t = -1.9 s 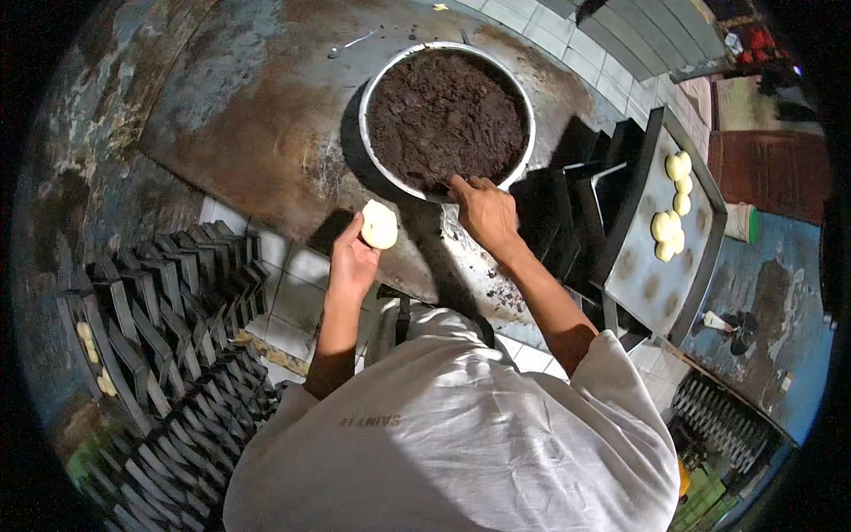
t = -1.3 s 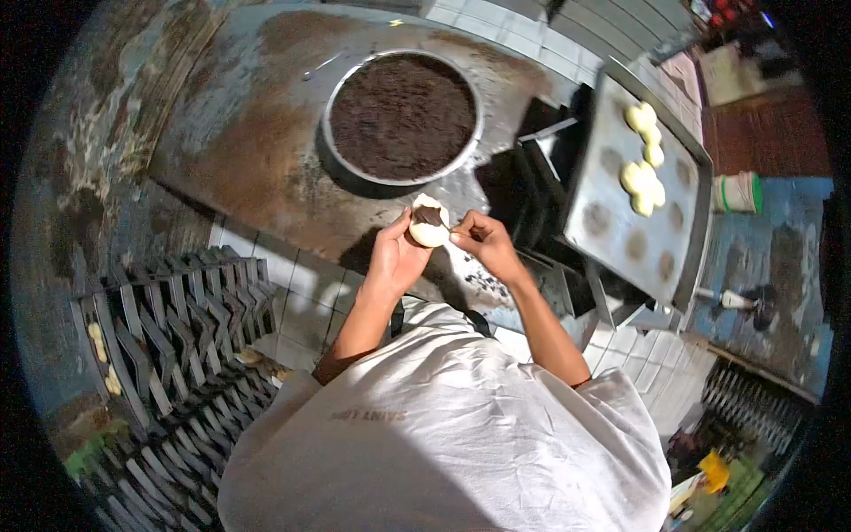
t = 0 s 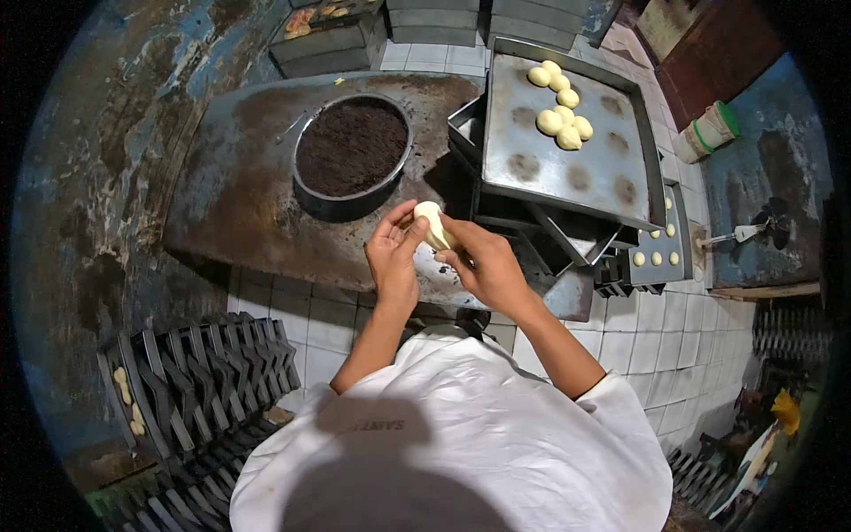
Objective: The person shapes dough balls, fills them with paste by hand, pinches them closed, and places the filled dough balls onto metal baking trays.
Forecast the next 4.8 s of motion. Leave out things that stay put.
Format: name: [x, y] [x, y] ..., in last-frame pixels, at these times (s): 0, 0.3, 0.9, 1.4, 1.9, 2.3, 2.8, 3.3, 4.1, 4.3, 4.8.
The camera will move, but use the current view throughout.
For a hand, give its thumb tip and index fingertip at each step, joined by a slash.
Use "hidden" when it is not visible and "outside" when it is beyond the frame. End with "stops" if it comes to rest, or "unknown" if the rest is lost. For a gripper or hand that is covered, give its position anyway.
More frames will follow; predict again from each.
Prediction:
pale yellow dough ball: [432, 223] [411, 211] [353, 206] [342, 202] [399, 214] [468, 222] [533, 164] stops
pale yellow dough ball: [568, 138] [568, 138] [568, 138] [568, 138] [568, 138] [568, 138] [568, 138] [568, 138] [597, 176] [554, 197] [397, 243]
left hand: [429, 225]/[421, 204] [377, 217]/[397, 197] [320, 186]/[341, 172] [320, 199]/[334, 187] [379, 195]/[395, 188] [468, 200]/[479, 205] [476, 214]/[483, 196] [374, 263]/[378, 255] [585, 180]/[576, 162] [560, 194]/[552, 182] [367, 229]/[384, 223]
right hand: [450, 253]/[443, 221] [402, 219]/[414, 196] [344, 204]/[353, 186] [340, 216]/[336, 197] [391, 207]/[399, 195] [476, 219]/[482, 207] [540, 185]/[532, 156] [498, 149]/[498, 119] [613, 162]/[607, 158] [576, 179]/[570, 177] [502, 286]/[505, 268]

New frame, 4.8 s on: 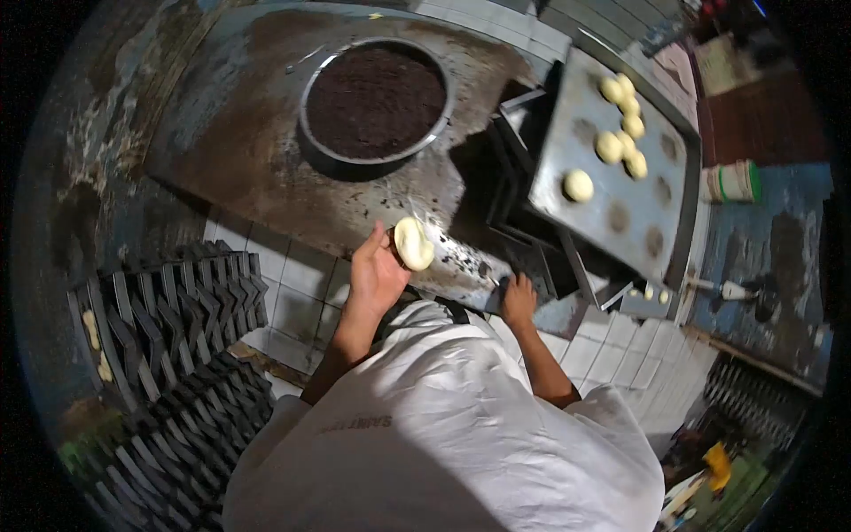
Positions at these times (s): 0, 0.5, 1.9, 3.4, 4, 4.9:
pale yellow dough ball: [414, 243] [307, 197] [498, 290] [352, 303] [430, 296] [629, 269]
metal spoon: [497, 283] [341, 138] hidden hidden hidden [548, 306]
left hand: [384, 226]/[405, 220] [284, 184]/[296, 181] [487, 287]/[494, 268] [326, 314]/[355, 304] [421, 283]/[438, 285] [622, 320]/[624, 292]
right hand: [502, 292]/[510, 274] [361, 141]/[356, 132] [515, 313]/[514, 274] [347, 311]/[358, 296] [424, 300]/[430, 298] [638, 291]/[637, 263]

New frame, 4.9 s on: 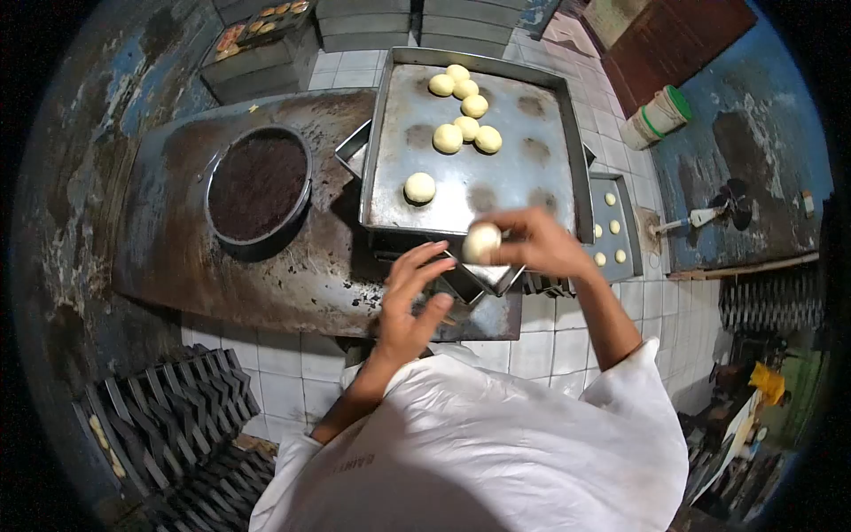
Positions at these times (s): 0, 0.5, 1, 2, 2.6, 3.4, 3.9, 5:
pale yellow dough ball: [481, 242] [485, 214] [487, 193] stops
pale yellow dough ball: [488, 140] [488, 140] [493, 147] [276, 289] [208, 284] [320, 268] [383, 293] [249, 316]
metal spoon: [448, 319] [448, 319] [448, 319] [412, 305] [244, 229] [389, 306] hidden hidden
left hand: [450, 295]/[450, 266] [331, 307]/[338, 302] [380, 243]/[385, 240] [254, 280]/[267, 271] [188, 282]/[197, 276] [283, 255]/[308, 247] [370, 301]/[368, 278] [244, 299]/[248, 293]
right hand: [484, 259]/[475, 231] [453, 187]/[444, 150] [500, 149]/[497, 141] [428, 313]/[426, 295] [267, 230]/[261, 217] [401, 305]/[403, 306] [388, 311]/[381, 274] [247, 334]/[247, 307]

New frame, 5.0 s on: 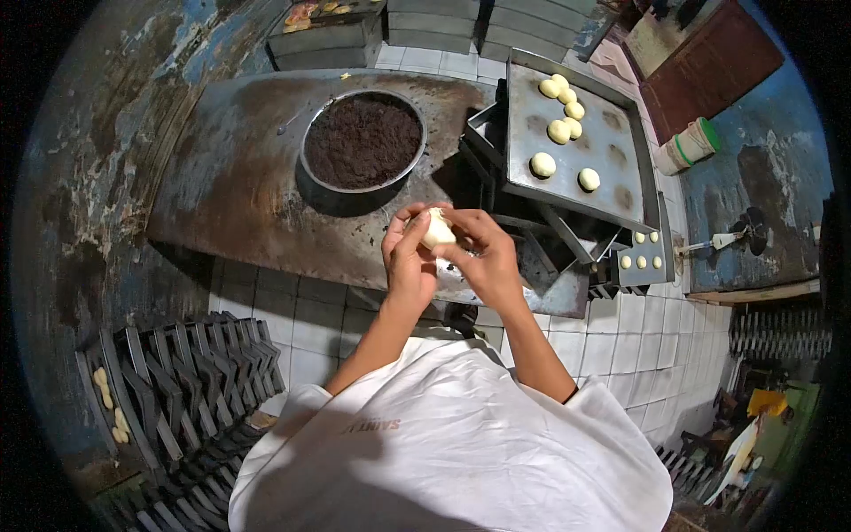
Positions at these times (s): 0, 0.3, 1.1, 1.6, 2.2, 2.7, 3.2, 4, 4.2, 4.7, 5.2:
pale yellow dough ball: [437, 229] [421, 244] [457, 238] [561, 233] [627, 193] stops
pale yellow dough ball: [572, 128] [572, 128] [572, 128] [572, 128] [572, 128] [572, 128] [585, 144] [410, 236] [359, 228] [317, 224] [418, 213]
pale yellow dough ball: [558, 132] [558, 132] [558, 132] [558, 132] [558, 132] [558, 132] [591, 159] [573, 157] stops
metal spoon: hidden hidden hidden [535, 269] [535, 269] [535, 269] [535, 269] [504, 257] [434, 202] [344, 168] [448, 234]
left hand: [424, 216]/[428, 210] [404, 221]/[429, 227] [450, 217]/[460, 220] [587, 212]/[589, 223] [502, 214]/[506, 208] [452, 232]/[455, 225] [579, 162]/[570, 147] [393, 224]/[401, 219] [339, 221]/[347, 215] [292, 217]/[301, 211] [393, 193]/[409, 188]
right hand: [440, 244]/[444, 216] [428, 239]/[435, 230] [461, 234]/[465, 231] [578, 229]/[576, 214] [636, 196]/[630, 184] [591, 150]/[589, 131] [614, 132]/[603, 132] [517, 271]/[511, 257] [466, 225]/[459, 209] [368, 179]/[367, 173] [460, 249]/[464, 249]

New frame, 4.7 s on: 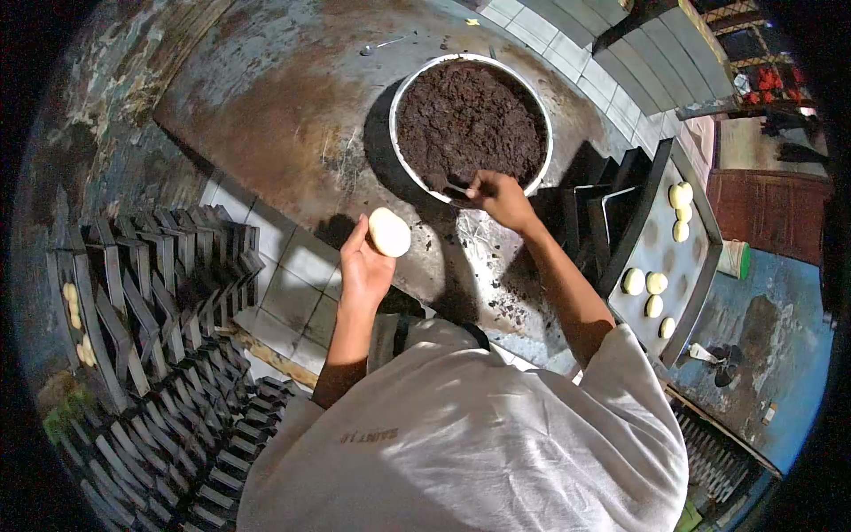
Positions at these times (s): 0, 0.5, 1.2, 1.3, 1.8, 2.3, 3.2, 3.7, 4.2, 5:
pale yellow dough ball: [388, 231] [511, 276] [577, 356] [578, 362] [580, 378] [543, 370] [547, 378] [606, 380] [691, 298] [683, 291]
metal spoon: [457, 189] [524, 309] hidden hidden hidden hidden hidden [571, 359] stops
left hand: [363, 219]/[376, 211] [501, 254]/[518, 254] [573, 365]/[581, 344] [573, 378]/[583, 350] [586, 386]/[597, 376] [549, 375]/[557, 368] [569, 382]/[577, 380] [636, 382]/[637, 376] [626, 365]/[629, 346] [629, 344]/[628, 334]
right hand: [471, 202]/[472, 191] [520, 315]/[523, 315] [577, 380]/[600, 354] [584, 383]/[605, 363] [591, 397]/[602, 385] [552, 398]/[562, 388] [560, 387]/[561, 377] [623, 384]/[621, 369] [685, 313]/[696, 302] [665, 289]/[665, 276]

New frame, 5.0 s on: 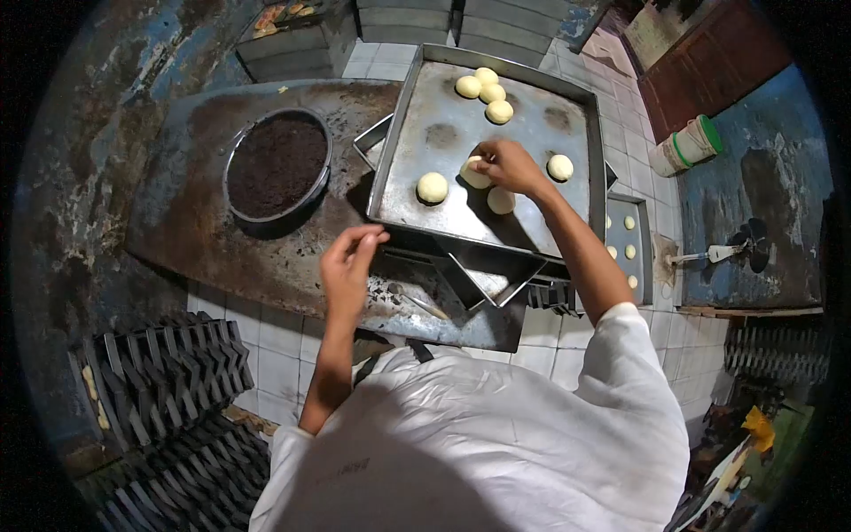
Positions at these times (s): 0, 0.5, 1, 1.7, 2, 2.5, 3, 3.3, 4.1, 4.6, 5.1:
pale yellow dough ball: [476, 172] [400, 240] [293, 277] [216, 267] [230, 251] [332, 266] [384, 300] [386, 302] [257, 294] [222, 287] [234, 289]
metal spoon: [422, 303] [422, 303] [410, 297] [254, 210] [234, 225] [354, 280] [422, 307] hidden hidden [301, 352] [301, 352]
left hand: [372, 237]/[377, 229] [392, 234]/[393, 227] [263, 259]/[285, 254] [195, 260]/[203, 255] [209, 245]/[219, 239] [303, 249]/[321, 243] [342, 276]/[383, 275] [365, 298]/[374, 280] [231, 297]/[249, 273] [200, 275]/[214, 274] [222, 276]/[238, 273]
right hand: [471, 168]/[474, 158] [418, 212]/[406, 225] [402, 299]/[413, 286] [264, 212]/[262, 201] [238, 223]/[248, 225] [364, 288]/[370, 296] [430, 303]/[429, 300] [388, 324]/[386, 287] [257, 299]/[264, 286] [224, 294]/[220, 276] [230, 307]/[222, 284]

